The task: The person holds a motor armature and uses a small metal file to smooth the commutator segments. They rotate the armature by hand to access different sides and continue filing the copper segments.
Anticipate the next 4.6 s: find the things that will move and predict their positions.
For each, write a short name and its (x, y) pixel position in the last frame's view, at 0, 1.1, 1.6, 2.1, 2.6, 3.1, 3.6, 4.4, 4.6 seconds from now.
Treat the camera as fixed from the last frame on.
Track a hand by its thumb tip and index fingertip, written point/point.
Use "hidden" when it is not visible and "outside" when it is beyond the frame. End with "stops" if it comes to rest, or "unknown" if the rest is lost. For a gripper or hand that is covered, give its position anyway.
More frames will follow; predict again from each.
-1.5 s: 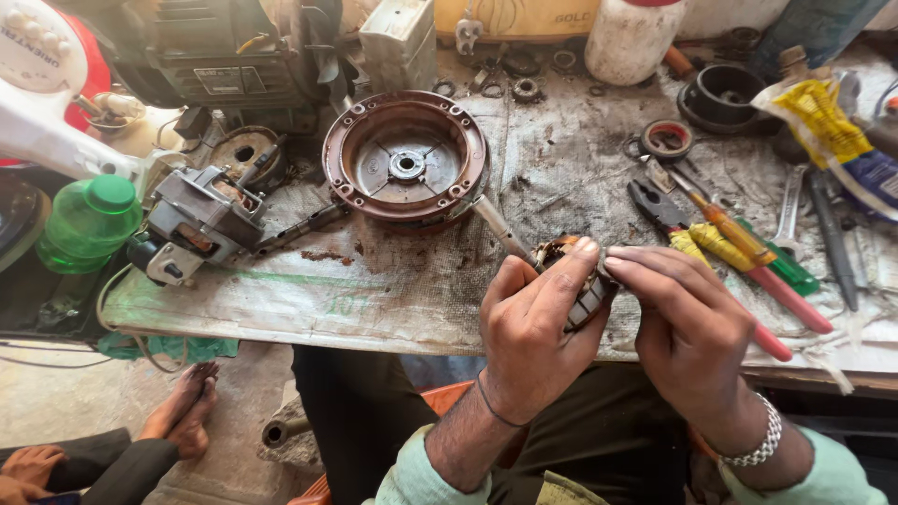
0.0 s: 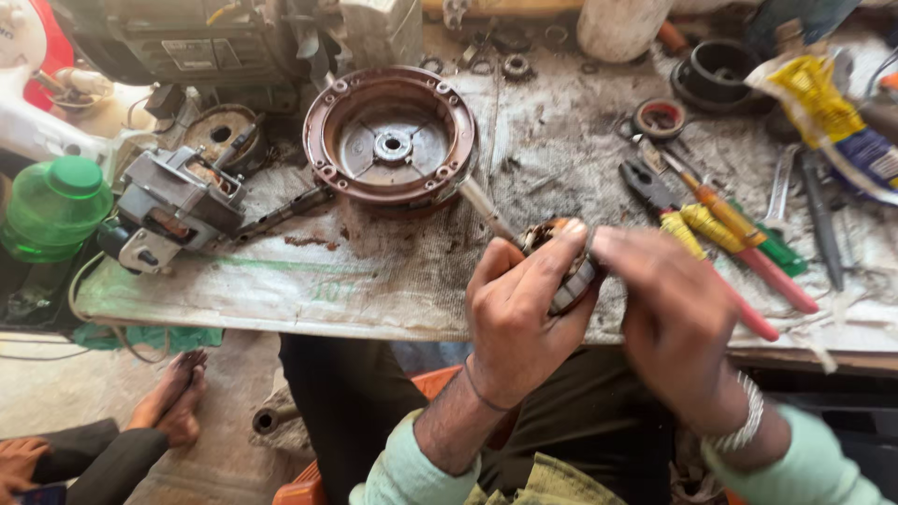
motor armature with copper windings and steel shaft: (561, 267) (553, 258) (555, 253) (571, 254) (569, 260) (538, 258) (555, 265) (559, 267) (562, 267)
folded dark reddish sandpaper: (593, 248) (595, 236) (602, 234) (609, 235) (607, 248) (623, 247) (595, 252) stops
left hand: (590, 280)/(579, 222) (574, 279)/(559, 187) (579, 279)/(545, 234) (596, 273)/(569, 212) (591, 267)/(568, 223) (577, 275)/(520, 219) (580, 272)/(554, 221) (582, 282)/(569, 228) (581, 282)/(568, 226)
right hand: (639, 273)/(606, 249) (614, 253)/(603, 228) (613, 245)/(607, 218) (617, 240)/(614, 224) (621, 256)/(615, 233) (636, 260)/(635, 240) (607, 259)/(601, 237) (632, 278)/(594, 255) (626, 283)/(589, 257)

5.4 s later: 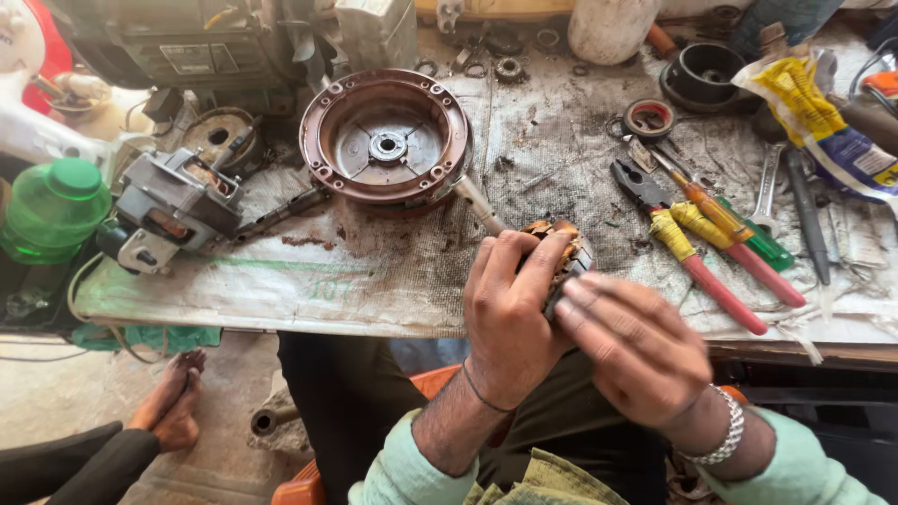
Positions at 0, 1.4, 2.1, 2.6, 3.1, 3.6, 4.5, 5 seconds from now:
motor armature with copper windings and steel shaft: (558, 264) (537, 245) (530, 265) (549, 265) (519, 264) (514, 256) stops
folded dark reddish sandpaper: (557, 296) (582, 280) (631, 304) (606, 269) (754, 195) hidden hidden hidden
hammer with wooden handle: hidden (768, 128) (768, 128) (768, 128) (768, 128) (768, 128) (791, 116) (809, 111)
yellow and blue plastic packet: (821, 119) (821, 119) (821, 119) (821, 119) (821, 119) (768, 117) (687, 113) (687, 113)
left hand: (574, 284)/(567, 225) (553, 293)/(499, 196) (538, 321)/(546, 204) (551, 320)/(571, 210) (530, 310)/(539, 199) (533, 305)/(527, 188) (528, 304)/(519, 188) (527, 303)/(527, 184)
right hand: (596, 311)/(569, 287) (594, 289)/(589, 269) (636, 317)/(643, 308) (633, 279)/(615, 267) (758, 222)/(744, 202) unknown

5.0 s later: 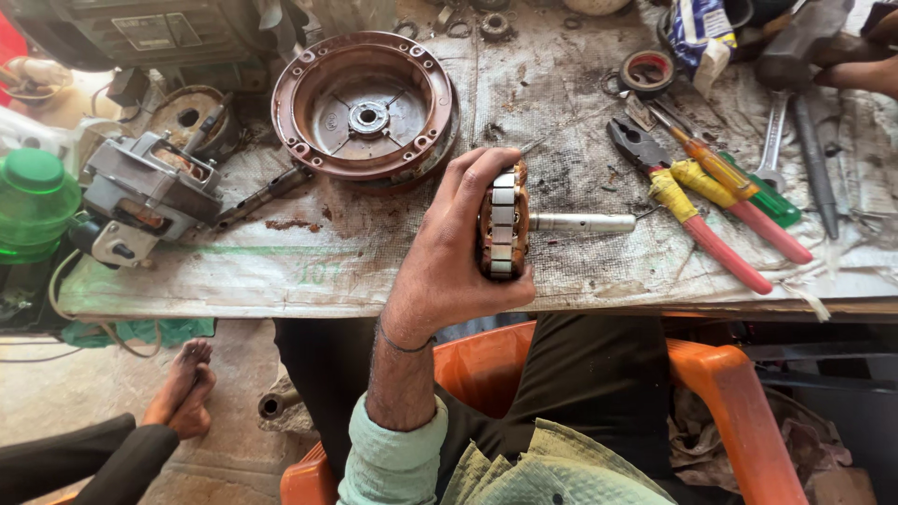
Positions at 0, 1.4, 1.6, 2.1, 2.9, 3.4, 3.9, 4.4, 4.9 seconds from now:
motor armature with copper windings and steel shaft: (505, 222) (506, 225) (514, 229) (517, 230) (537, 242) stops
folded dark reddish sandpaper: hidden (725, 216) (696, 215) (733, 225) (584, 250) (667, 239) (651, 223) (629, 231) (627, 219)
hammer with wooden handle: (821, 49) (677, 242) (659, 241) (610, 247) stops
left hand: (524, 274)/(517, 148) (526, 275)/(511, 157) (528, 276)/(518, 159) (561, 282)/(522, 160) (591, 343)/(536, 181) (597, 325)/(537, 185) stops
right hand: (801, 56)/(811, 30) (700, 269)/(717, 218) (663, 278)/(685, 227) (710, 228)/(738, 170) (585, 281)/(580, 217) (657, 243)/(657, 206) (667, 228)/(690, 180) (662, 239)/(671, 179) (640, 258)/(661, 167)

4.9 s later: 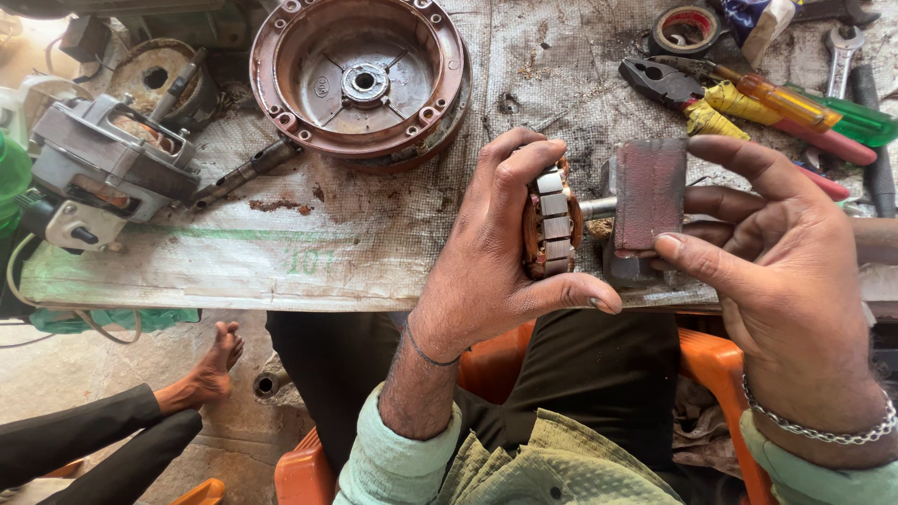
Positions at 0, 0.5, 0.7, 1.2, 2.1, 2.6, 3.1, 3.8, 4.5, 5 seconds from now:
motor armature with copper windings and steel shaft: (553, 216) (556, 217) (555, 217) (554, 219) (558, 220) (554, 221) (547, 220) (548, 212) (544, 205) (536, 200)
folded dark reddish sandpaper: (650, 198) (687, 254) (676, 259) (668, 255) (624, 194) (610, 202) (598, 217) (588, 215) (585, 203) (577, 213)
left hand: (611, 318)/(549, 156) (613, 319)/(550, 158) (614, 319)/(552, 156) (611, 320)/(553, 158) (624, 309)/(561, 156) (617, 301)/(558, 161) (606, 299)/(561, 166) (602, 263)/(561, 162) (572, 206)/(570, 160) (560, 202)/(560, 150)
right hand: (663, 243)/(693, 140) (698, 261)/(741, 247) (672, 275)/(728, 273) (662, 275)/(730, 264) (615, 245)/(613, 189) (624, 234)/(586, 189) (626, 218)/(590, 196) (593, 254)/(597, 182) (602, 253)/(589, 179) (583, 253)/(581, 191)

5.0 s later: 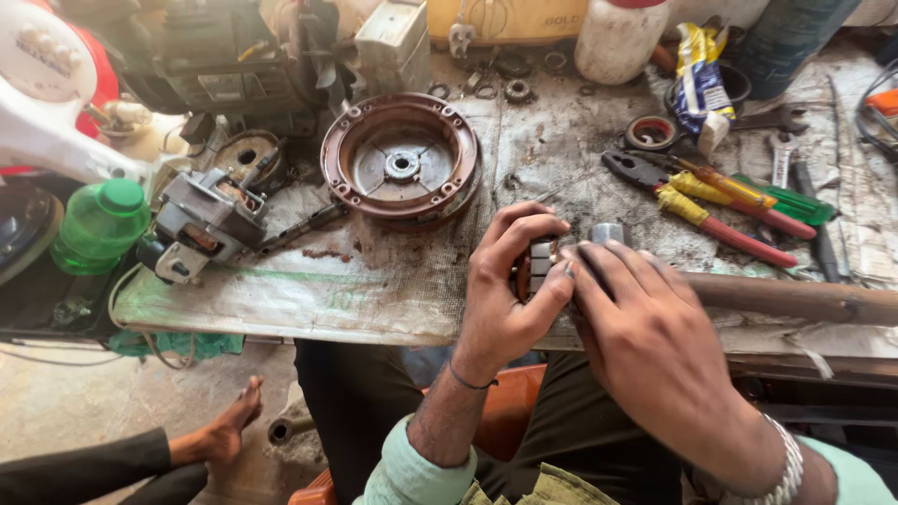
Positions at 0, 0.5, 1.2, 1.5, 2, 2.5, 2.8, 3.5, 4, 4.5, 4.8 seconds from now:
motor armature with copper windings and steel shaft: (542, 268) (540, 275) (547, 286) (544, 286) (547, 278) (543, 266) stops
left hand: (562, 270)/(561, 227) (568, 284)/(563, 235) (579, 294)/(569, 255) (578, 290)/(568, 255) (581, 283)/(566, 248) (560, 280)/(544, 217) (561, 268)/(545, 212) (556, 265)/(555, 231) stops
right hand: (584, 316)/(581, 262) (599, 322)/(586, 253) (599, 325)/(587, 250) (600, 334)/(589, 256) (600, 341)/(594, 277) (594, 345)/(585, 260) (596, 332)/(587, 266) (581, 317)/(577, 248) (586, 317)/(585, 246) (593, 321)/(589, 259) (599, 317)/(589, 249)

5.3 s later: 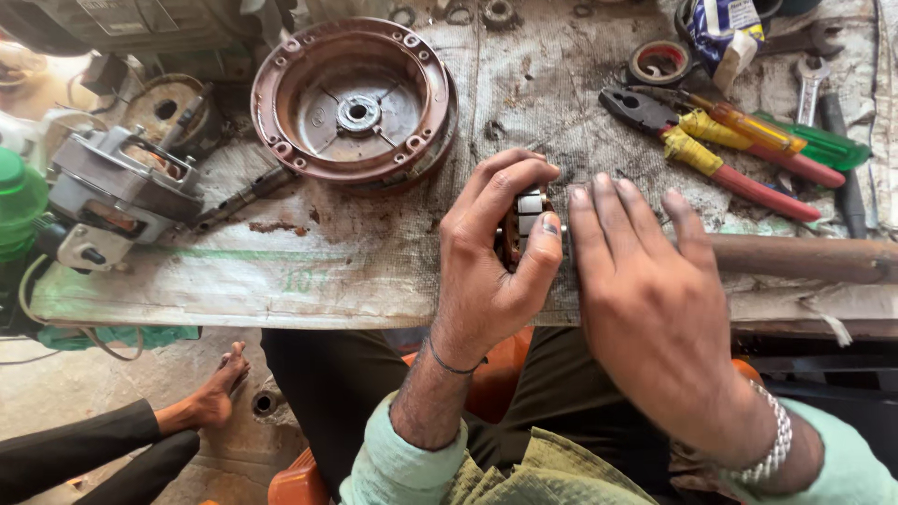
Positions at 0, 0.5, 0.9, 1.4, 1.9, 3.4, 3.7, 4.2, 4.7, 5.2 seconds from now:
right hand: (592, 269)/(583, 197) (588, 270)/(577, 199) (590, 278)/(582, 209) (586, 269)/(570, 198) (594, 275)/(572, 215) (604, 291)/(589, 234) (588, 258)/(566, 192) (583, 255)/(563, 186) (590, 259)/(574, 195) (612, 271)/(593, 209)

